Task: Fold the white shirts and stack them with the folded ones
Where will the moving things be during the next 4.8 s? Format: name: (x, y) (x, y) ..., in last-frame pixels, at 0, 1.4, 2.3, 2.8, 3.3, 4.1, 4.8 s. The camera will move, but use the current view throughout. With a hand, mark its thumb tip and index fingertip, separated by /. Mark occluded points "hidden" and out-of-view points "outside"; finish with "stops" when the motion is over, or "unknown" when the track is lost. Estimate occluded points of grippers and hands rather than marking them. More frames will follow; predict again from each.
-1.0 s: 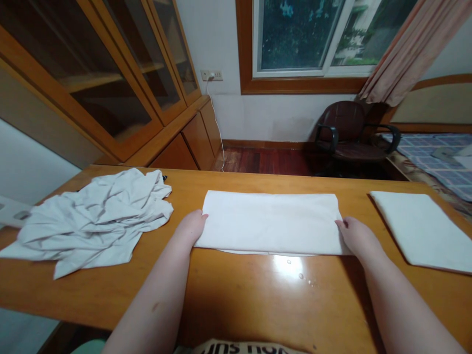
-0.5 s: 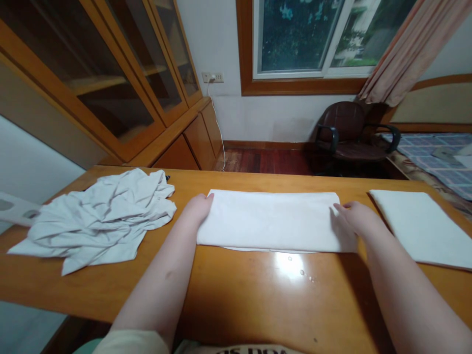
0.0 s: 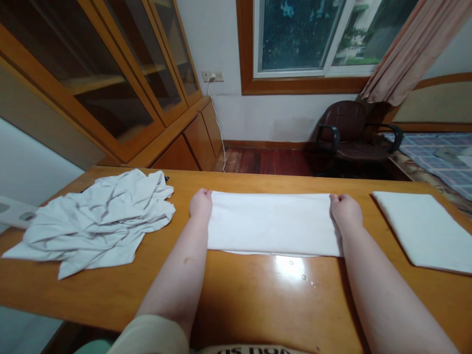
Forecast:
white shirt: (273, 223) (276, 224) (276, 224) (276, 224) (276, 224) (274, 224) (263, 243)
left hand: (210, 191)/(209, 195) (273, 214)/(270, 197) (227, 211)/(222, 197) (271, 231)/(271, 215) (232, 231)/(230, 213) (224, 231)/(218, 214) (232, 249)/(243, 237)
right hand: (333, 196)/(334, 202) (275, 212)/(276, 197) (315, 219)/(323, 205) (273, 225)/(272, 211) (297, 226)/(303, 210) (313, 224)/(330, 212) (299, 212)/(302, 195)

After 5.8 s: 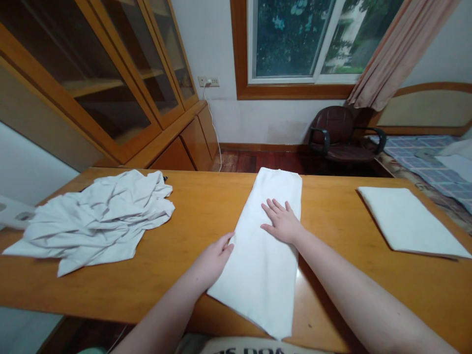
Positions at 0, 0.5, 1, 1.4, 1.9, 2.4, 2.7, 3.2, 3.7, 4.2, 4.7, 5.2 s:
white shirt: (268, 236) (269, 236) (279, 218) (277, 208) (277, 211) (279, 218) (278, 218) (279, 219) (278, 219) (278, 220) (279, 222) (275, 221)
left hand: (233, 245)/(235, 233) (240, 254)/(247, 247) unknown

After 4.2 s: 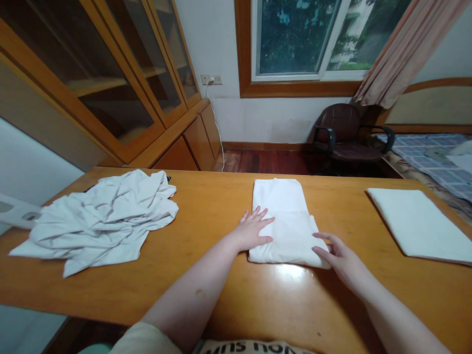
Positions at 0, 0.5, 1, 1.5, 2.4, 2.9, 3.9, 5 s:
left hand: (273, 241)/(275, 220) (275, 242)/(275, 219) (274, 241)/(274, 219) (260, 247)/(257, 231) (260, 247)/(251, 223) (258, 222)/(254, 209) (262, 226)/(253, 206) (260, 224)/(258, 207)
right hand: (315, 247)/(313, 237) (315, 243)/(315, 237) (288, 228)/(291, 211) unknown

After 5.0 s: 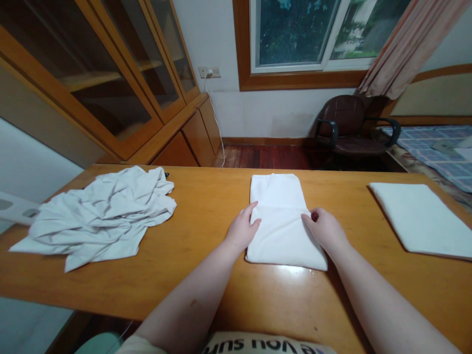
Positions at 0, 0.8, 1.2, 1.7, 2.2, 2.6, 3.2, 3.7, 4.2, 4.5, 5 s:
left hand: (258, 220)/(256, 203) (255, 217)/(253, 203) (277, 244)/(281, 225) (277, 249)/(277, 220) (280, 259)/(278, 219) (279, 246)/(275, 218) (263, 228)/(254, 205) (281, 257)/(286, 229) (277, 257)/(285, 235) (272, 242)/(285, 234) (265, 236)/(271, 228)
right hand: (306, 215)/(309, 217) (305, 211)/(304, 214) (307, 212)/(306, 208) (306, 212)/(306, 207) (277, 235)/(275, 214) (280, 232)/(284, 210) (287, 226)/(290, 205) (291, 222)/(295, 202) (292, 222)/(293, 204) (292, 223)/(291, 205) (308, 213)/(295, 208)

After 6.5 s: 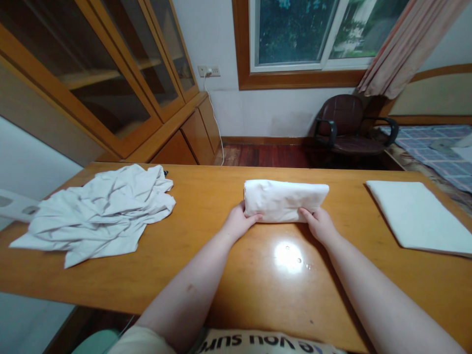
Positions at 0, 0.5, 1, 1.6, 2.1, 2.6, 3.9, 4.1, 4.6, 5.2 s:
white shirt: (281, 201) (275, 204) (274, 207) (272, 208) (271, 209) (269, 209) (269, 212) stops
left hand: (260, 215)/(254, 206) (254, 206)/(250, 211) (253, 212)/(249, 213) (250, 210)/(247, 220) (251, 215)/(255, 199) (275, 235)/(269, 206) (264, 219)/(248, 201) (273, 220)/(258, 199) (265, 205)/(253, 191) (258, 207)/(244, 192)

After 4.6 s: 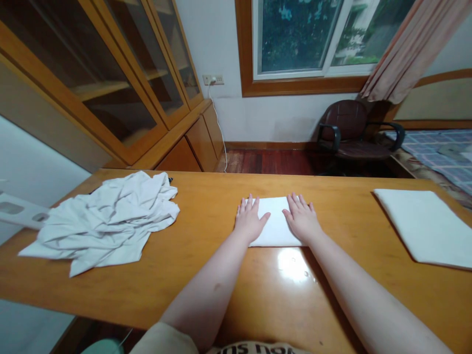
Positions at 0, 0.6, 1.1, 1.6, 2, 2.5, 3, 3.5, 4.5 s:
white shirt: (274, 221) (274, 221) (274, 221) (274, 221) (274, 221) (274, 221) (276, 220) (269, 210) (273, 209)
left hand: (270, 214)/(258, 198) (263, 215)/(249, 200) (261, 215)/(244, 201) (272, 226)/(269, 207) (274, 225)/(263, 206) (270, 222)/(259, 203) (272, 247)/(285, 228) (249, 210)/(242, 196) (257, 221)/(263, 202)
right hand: (285, 209)/(289, 196) (288, 209)/(299, 198) (289, 209)/(299, 198) (275, 221)/(272, 206) (276, 220)/(274, 205) (292, 207)/(299, 196) (295, 204)/(297, 192) (294, 206)/(296, 209) (291, 208)/(280, 209)

